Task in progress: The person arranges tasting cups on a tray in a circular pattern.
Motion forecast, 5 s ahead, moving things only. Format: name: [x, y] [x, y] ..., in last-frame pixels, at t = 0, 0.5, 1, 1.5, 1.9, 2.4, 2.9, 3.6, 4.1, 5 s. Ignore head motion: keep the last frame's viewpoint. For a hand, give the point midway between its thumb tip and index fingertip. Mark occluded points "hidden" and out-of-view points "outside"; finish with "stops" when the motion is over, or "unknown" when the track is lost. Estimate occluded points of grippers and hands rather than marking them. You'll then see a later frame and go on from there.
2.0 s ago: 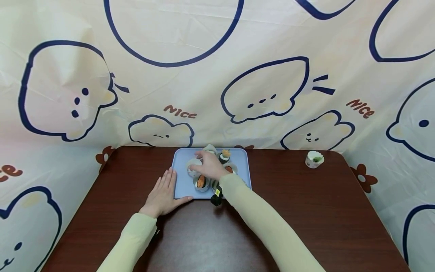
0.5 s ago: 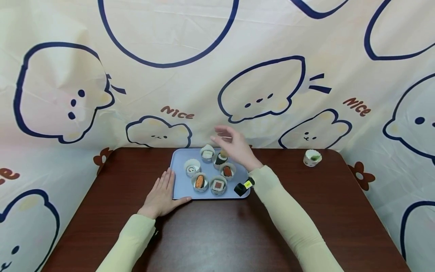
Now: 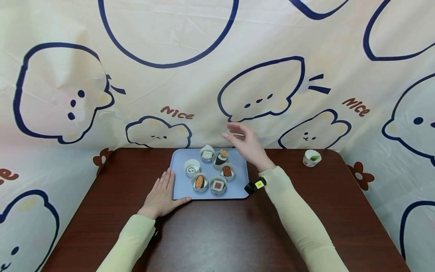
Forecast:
right hand: [221, 129] [235, 129] [245, 129] [256, 133] [263, 137] [270, 143] [275, 152] [284, 160] [293, 161] [307, 166]

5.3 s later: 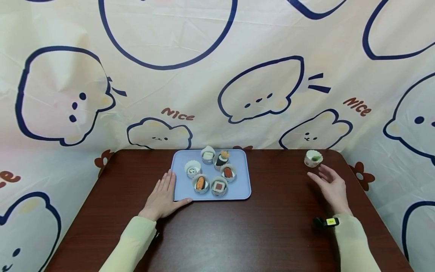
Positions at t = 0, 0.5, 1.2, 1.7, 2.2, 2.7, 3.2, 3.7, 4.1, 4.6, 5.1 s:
right hand: [313, 168] [317, 168] [317, 159] [315, 155] [311, 153] [310, 154] [309, 154] [308, 154] [307, 155] [306, 153] [303, 153]

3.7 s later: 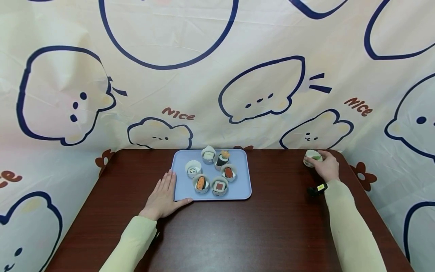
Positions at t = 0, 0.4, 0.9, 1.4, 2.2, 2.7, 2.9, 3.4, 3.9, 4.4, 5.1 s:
white paper cup with green food: [313, 158] [311, 159] [310, 158] [308, 157] [298, 157] [292, 159] [290, 159] [285, 159] [278, 159] [271, 160] [261, 161]
right hand: [308, 154] [308, 155] [306, 154] [304, 153] [294, 153] [288, 155] [286, 156] [280, 156] [273, 156] [266, 157] [256, 158]

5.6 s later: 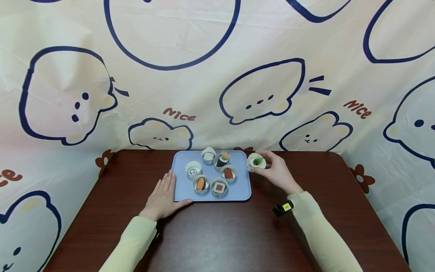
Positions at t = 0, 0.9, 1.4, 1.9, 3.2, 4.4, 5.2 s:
white paper cup with green food: [256, 162] [246, 163] [236, 162] [221, 159] [196, 150] [198, 155] [197, 157]
right hand: [249, 161] [239, 161] [228, 160] [214, 158] [189, 148] [191, 155] [192, 156]

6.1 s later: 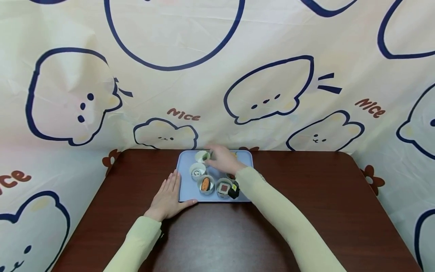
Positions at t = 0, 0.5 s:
right hand: [200, 155] [214, 150]

